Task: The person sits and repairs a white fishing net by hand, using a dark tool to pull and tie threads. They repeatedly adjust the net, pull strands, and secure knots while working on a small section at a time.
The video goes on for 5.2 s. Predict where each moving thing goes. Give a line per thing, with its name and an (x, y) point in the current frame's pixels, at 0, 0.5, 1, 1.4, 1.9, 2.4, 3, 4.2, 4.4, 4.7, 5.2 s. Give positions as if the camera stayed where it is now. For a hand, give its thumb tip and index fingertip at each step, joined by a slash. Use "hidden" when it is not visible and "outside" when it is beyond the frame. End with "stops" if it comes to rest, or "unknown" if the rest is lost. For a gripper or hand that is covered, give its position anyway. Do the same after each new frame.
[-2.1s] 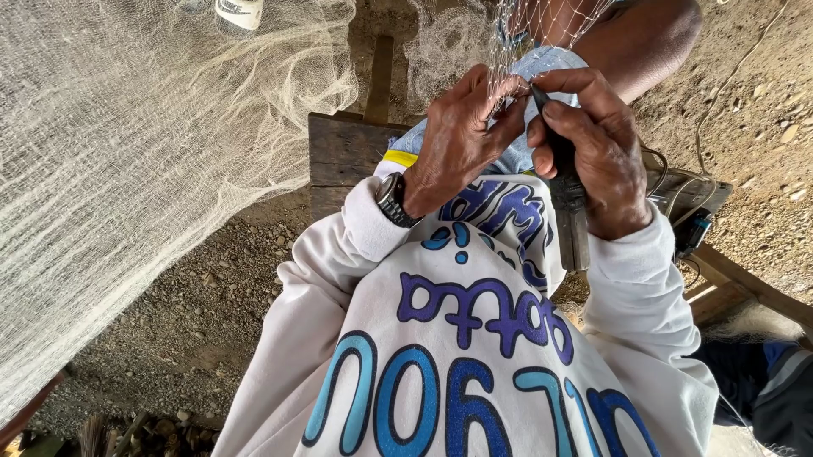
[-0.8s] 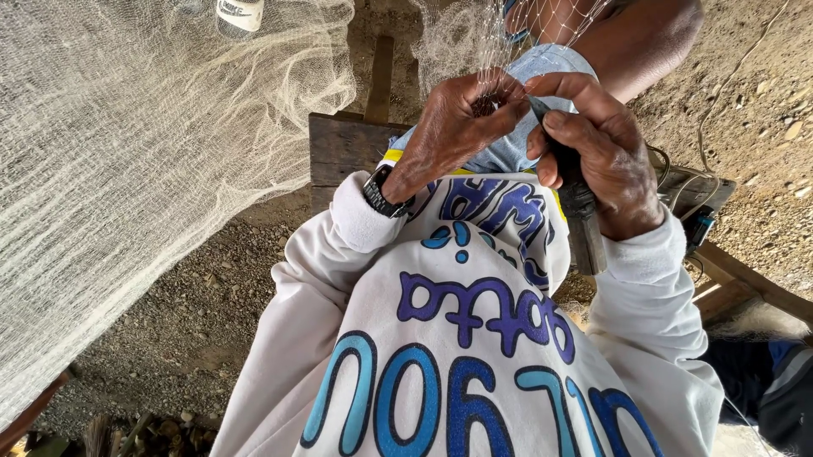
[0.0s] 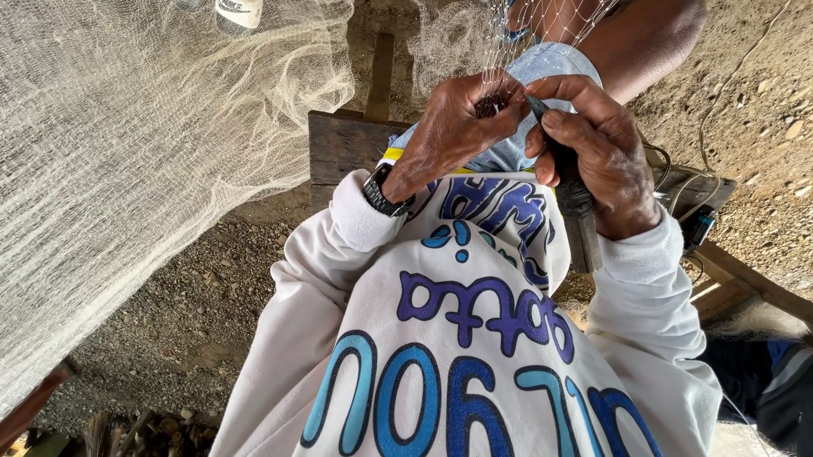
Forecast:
dark-handled knife: (570, 184) (568, 181) (583, 174) (601, 185) (590, 186) (568, 183) (567, 183) (593, 181) (607, 185) (563, 175) (559, 181)
white wide-mesh fishing net: (508, 47) (515, 47) (519, 46) (516, 46) (498, 39) (497, 43) (501, 45) (506, 41) (513, 34) (532, 38) (550, 38)
left hand: (523, 104)/(518, 118) (525, 103)/(526, 99) (530, 111)/(528, 113) (529, 108)/(530, 114) (515, 93)/(520, 91) (512, 98)/(510, 107) (515, 99)/(513, 111) (523, 109)/(524, 109) (536, 113)/(542, 104) (554, 116)/(562, 103) (518, 82)/(538, 80)
right hand: (548, 115)/(532, 93) (553, 109)/(540, 86) (565, 101)/(556, 79) (587, 113)/(573, 84) (570, 110)/(550, 80) (539, 110)/(521, 88) (543, 110)/(525, 90) (591, 106)/(580, 74) (613, 128)/(615, 115) (553, 128)/(569, 83) (556, 123)/(561, 127)

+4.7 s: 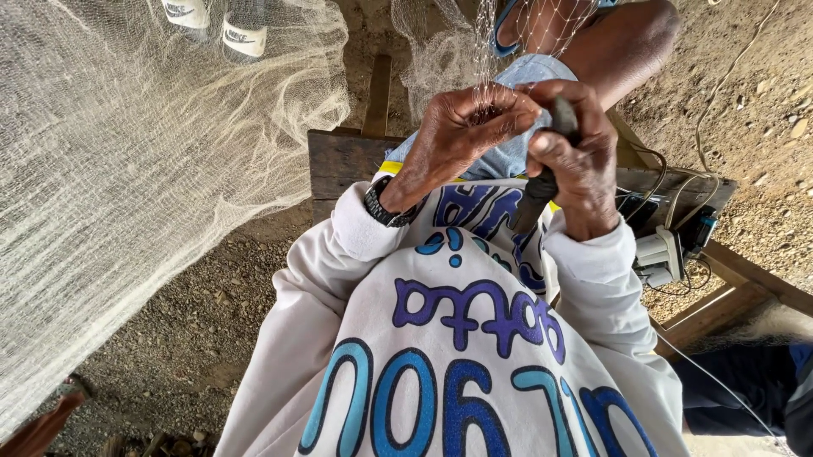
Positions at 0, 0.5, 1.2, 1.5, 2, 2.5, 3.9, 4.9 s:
dark-handled knife: (544, 178) (543, 185) (539, 187) (534, 186) (535, 185) (537, 185) (540, 178) (519, 182)
white wide-mesh fishing net: (502, 53) (521, 53) (519, 56) (521, 56) (517, 58) (516, 60) (514, 60) (500, 60)
left hand: (528, 122)/(535, 110) (492, 93)/(512, 90) (490, 82)/(504, 97) (498, 91)/(509, 95) (492, 90)/(505, 96) (492, 92)/(504, 97) (497, 97)/(502, 104) (507, 113)/(516, 102)
right hand: (530, 134)/(544, 92) (537, 130)/(542, 133) (531, 130)/(534, 139) (528, 129)/(525, 128) (530, 130)/(530, 130) (530, 129)/(531, 129) (535, 120)/(536, 123) (507, 126)/(512, 128)

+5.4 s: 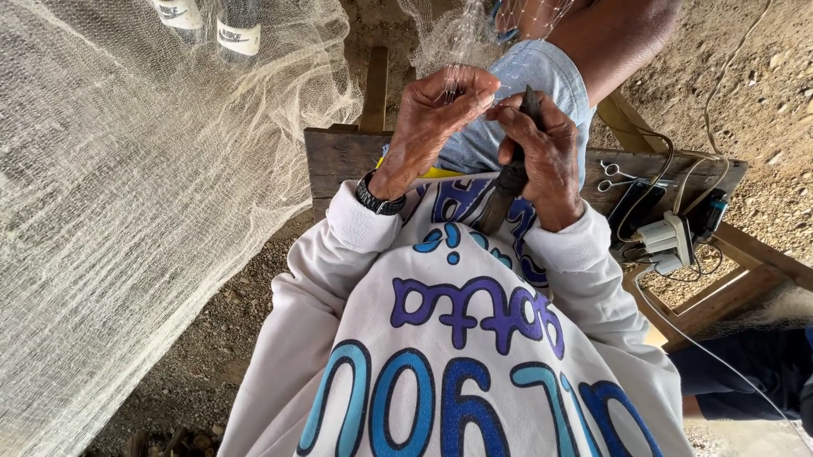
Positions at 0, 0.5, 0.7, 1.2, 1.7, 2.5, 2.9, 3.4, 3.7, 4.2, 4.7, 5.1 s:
dark-handled knife: (514, 171) (546, 158) (553, 202) (533, 229) (495, 113) (476, 101) (493, 122) (504, 138) (506, 141) (509, 147) stops
white wide-mesh fishing net: (483, 44) (462, 33) (451, 28) (449, 33) (440, 38) (440, 45) (446, 48) (445, 49) (461, 47) stops
left hand: (487, 94)/(492, 88) (456, 88)/(467, 88) (443, 90)/(453, 88) (442, 101)/(452, 102) (433, 110)/(436, 114) (436, 115)/(449, 118) (444, 117)/(450, 122) (465, 114)/(468, 116) (458, 122)/(466, 111) (462, 125)/(473, 115) (467, 128)/(482, 118) (472, 127)/(489, 119)
right hand: (501, 110)/(503, 112) (558, 92)/(542, 85) (553, 153)/(535, 145) (549, 196)/(514, 197) (501, 115)/(521, 124) (479, 103)/(509, 114) (490, 94)/(501, 128) (488, 84)/(485, 146) (490, 90)/(488, 150) (493, 97)/(484, 146) (486, 98)/(487, 160) (492, 97)/(488, 147)

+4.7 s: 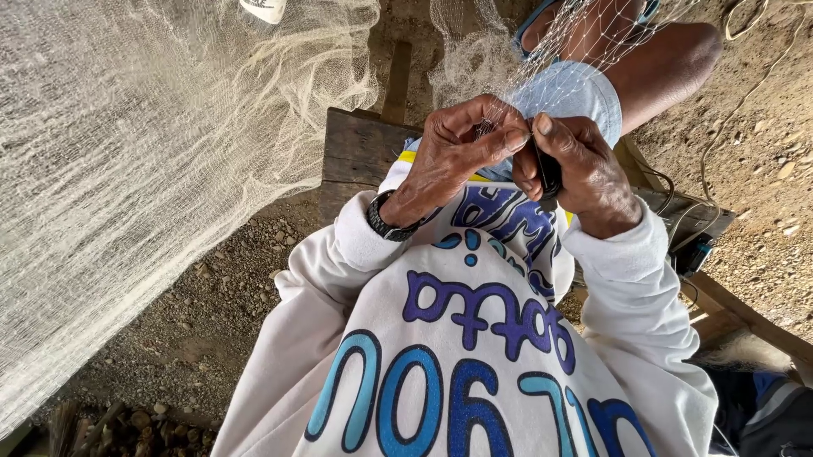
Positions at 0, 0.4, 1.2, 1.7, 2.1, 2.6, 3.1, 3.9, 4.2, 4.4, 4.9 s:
dark-handled knife: (547, 170) (547, 166) (548, 169) (564, 173) (657, 150) (592, 158) (598, 161) (604, 153) (629, 182) (613, 199) (554, 211)
white wide-mesh fishing net: (533, 66) (532, 67) (536, 69) (527, 61) (531, 57) (544, 64) (552, 69) (542, 59) (529, 56) (524, 59) (536, 69)
left hand: (526, 141)/(540, 134) (534, 141)/(551, 136) (537, 140)/(536, 148) (516, 122)/(522, 123) (518, 121)/(521, 131) (527, 120)/(533, 125) (540, 145)/(550, 131) (532, 124)/(528, 139) (521, 122)/(525, 126) (516, 123)/(524, 129) (525, 130)/(537, 120)
right hand: (538, 115)/(525, 174) (543, 115)/(526, 162) (541, 124)/(522, 165) (583, 140)/(554, 188) (656, 154)/(637, 113) (584, 167)/(544, 134) (549, 140)/(544, 144) (568, 143)/(584, 156) (674, 142)/(592, 153) (646, 153)/(596, 195) (562, 160)/(518, 193)

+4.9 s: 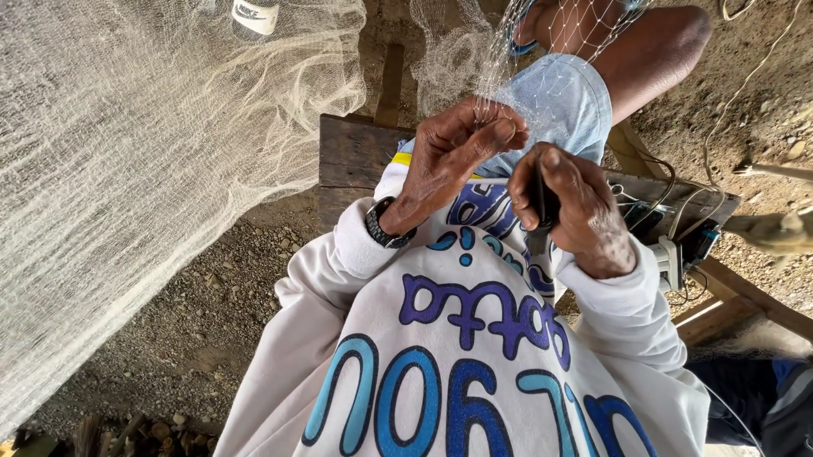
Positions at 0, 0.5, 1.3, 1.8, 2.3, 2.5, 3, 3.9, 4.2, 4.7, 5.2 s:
dark-handled knife: (544, 206) (535, 198) (537, 194) (541, 196) (543, 197) (547, 197) (546, 200) (543, 202) (543, 202) (543, 201) (579, 206)
white wide-mesh fishing net: (514, 66) (523, 71) (533, 73) (536, 74) stops
left hand: (508, 127)/(520, 116) (515, 127)/(529, 112) (514, 134)/(529, 114) (516, 132)/(533, 109) (525, 143)/(537, 117) (523, 148)/(535, 121) (520, 149)/(530, 122) (515, 149)/(529, 120) (518, 146)/(533, 112) (520, 151)/(528, 117) (522, 151)/(530, 140)
right hand: (548, 155)/(507, 190) (542, 140)/(507, 179) (548, 144)/(517, 185) (551, 148)/(522, 185) (557, 152)/(528, 197) (560, 152)/(535, 197) (553, 156)/(537, 195) (545, 153)/(536, 193) (545, 154)/(536, 195) (545, 155)/(535, 194) (604, 159)/(580, 202)

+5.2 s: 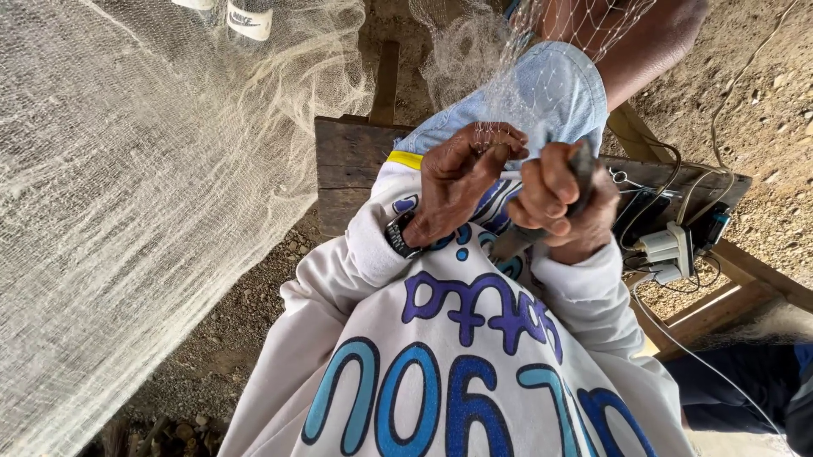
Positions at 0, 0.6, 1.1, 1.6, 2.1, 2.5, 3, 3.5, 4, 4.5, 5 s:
dark-handled knife: (569, 203) (532, 253) (531, 152) (519, 145) (520, 144) (528, 157) (537, 168) (543, 176) (548, 181) (552, 187) (569, 189)
white wide-mesh fishing net: (521, 76) (502, 72) (497, 72) (495, 72) (503, 75) (511, 76) (516, 76) (517, 77) (520, 78) (523, 72) (530, 75)
left hand: (508, 149)/(516, 138) (484, 139)/(500, 132) (483, 144)/(496, 147) (479, 146)/(492, 149) (486, 149)/(495, 156) (493, 154)/(501, 157) (497, 153)/(513, 156) (497, 161)/(509, 166) (501, 156)/(512, 165) (497, 133)/(515, 155) (513, 163)/(523, 150)
right hand: (592, 154)/(570, 199) (542, 222)/(518, 253) (536, 152)/(577, 179) (523, 144)/(565, 173) (528, 141)/(555, 154) (530, 144)/(549, 165) (531, 126)/(527, 175) (526, 129)/(525, 183) (527, 124)/(527, 180) (539, 137)/(537, 194) (574, 147)/(555, 202)

